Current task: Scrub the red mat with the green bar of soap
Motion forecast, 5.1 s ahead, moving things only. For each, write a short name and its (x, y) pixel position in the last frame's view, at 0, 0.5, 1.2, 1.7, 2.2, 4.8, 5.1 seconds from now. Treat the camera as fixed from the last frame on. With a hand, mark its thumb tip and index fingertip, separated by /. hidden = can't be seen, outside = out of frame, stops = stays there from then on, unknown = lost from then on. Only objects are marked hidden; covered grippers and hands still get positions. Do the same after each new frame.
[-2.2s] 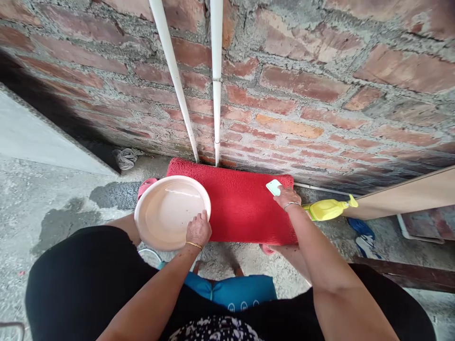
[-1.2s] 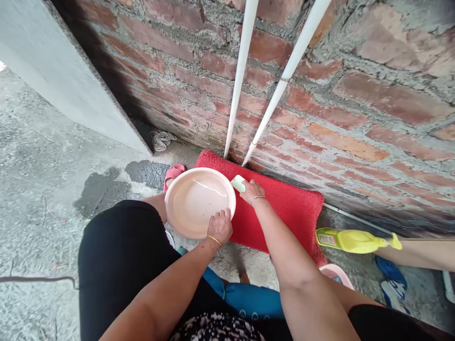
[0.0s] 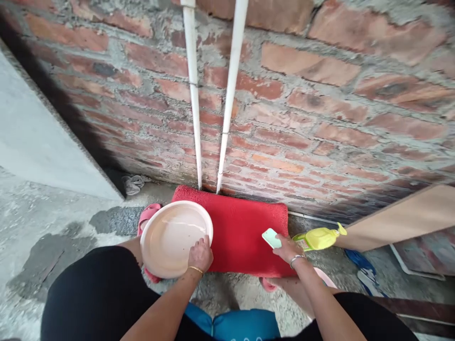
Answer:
pale green soap bar: (272, 239) (218, 203) (272, 217) (237, 217) (273, 233) (276, 256) (277, 259)
right hand: (275, 250)/(273, 238) (224, 209)/(221, 201) (271, 226)/(275, 216) (238, 228)/(239, 217) (262, 239)/(268, 233) (280, 264)/(276, 249) (282, 269)/(279, 252)

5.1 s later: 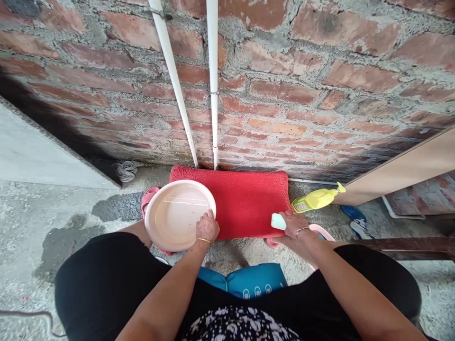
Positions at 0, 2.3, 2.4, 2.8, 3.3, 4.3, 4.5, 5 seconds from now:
pale green soap bar: (279, 222) (285, 230) (283, 229) (279, 227) (272, 227) (225, 233) (222, 232) (229, 231)
left hand: (214, 221)/(210, 212) (214, 221)/(210, 213) (214, 220)/(211, 213) (214, 221)/(211, 213) (216, 220)/(211, 213) (221, 216)/(212, 213) stops
right hand: (284, 229)/(281, 215) (281, 238)/(284, 223) unknown

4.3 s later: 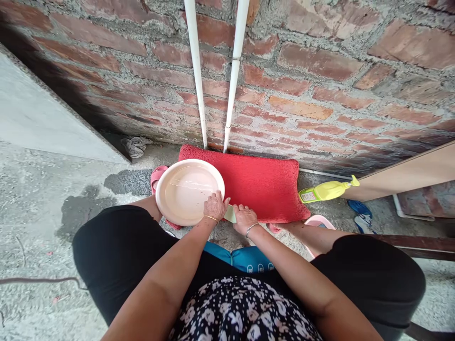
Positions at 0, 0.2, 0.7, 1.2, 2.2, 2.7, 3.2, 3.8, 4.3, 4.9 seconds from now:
pale green soap bar: (231, 214) (229, 213) (236, 213) (256, 213) (255, 218) (241, 207) (247, 191) (253, 193) (288, 199) (259, 203)
right hand: (235, 223)/(235, 206) (233, 222)/(232, 205) (240, 221)/(238, 206) (261, 220)/(260, 209) (261, 225)/(256, 212) (247, 215)/(243, 201) (248, 200)/(251, 186) (252, 202)/(255, 191) (287, 207)/(290, 194) (261, 214)/(267, 203)

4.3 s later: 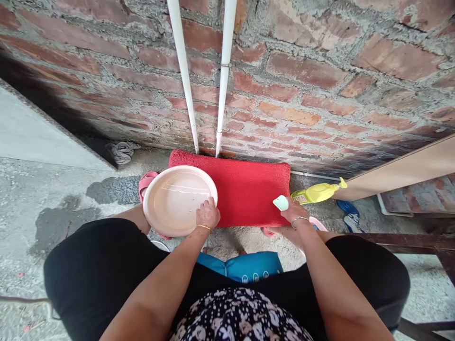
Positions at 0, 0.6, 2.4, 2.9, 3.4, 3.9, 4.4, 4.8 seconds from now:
pale green soap bar: (282, 204) (252, 208) hidden (287, 209) (293, 210) (293, 210) (288, 214) (278, 210)
right hand: (280, 211)/(283, 198) (255, 220)/(261, 208) unknown

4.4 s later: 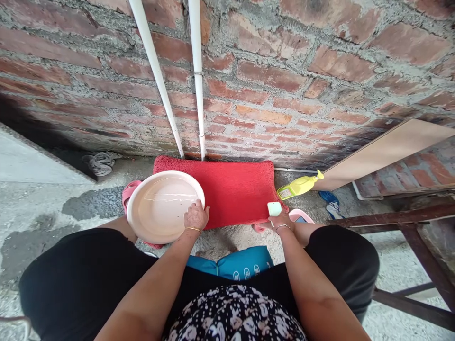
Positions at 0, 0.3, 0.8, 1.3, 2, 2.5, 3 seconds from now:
pale green soap bar: (274, 209) (265, 206) (272, 207) (276, 204) (214, 202) (242, 203) (263, 205)
right hand: (267, 216)/(276, 210) (259, 214)/(269, 208) (268, 215)/(277, 209) (273, 210)/(284, 206) (215, 210)/(220, 200) (240, 214)/(248, 204) (259, 215)/(268, 207)

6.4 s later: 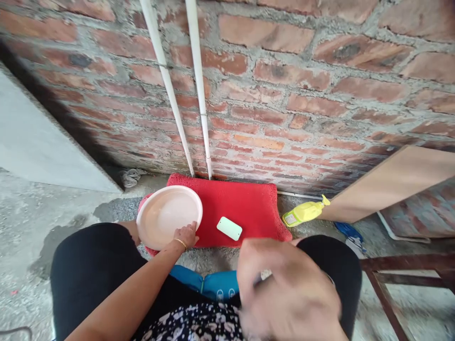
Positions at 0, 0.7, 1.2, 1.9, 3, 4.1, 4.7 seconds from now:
pale green soap bar: (230, 228) (226, 227) (228, 220) (247, 210) hidden (254, 192) (271, 199)
left hand: (196, 237)/(195, 224) (199, 234)/(197, 228) (197, 233)/(197, 224) (195, 229)/(195, 228) (197, 224)/(197, 215) stops
right hand: (245, 286)/(228, 253) (230, 241)/(231, 229) (228, 230)/(230, 221) (241, 216)/(249, 210) unknown

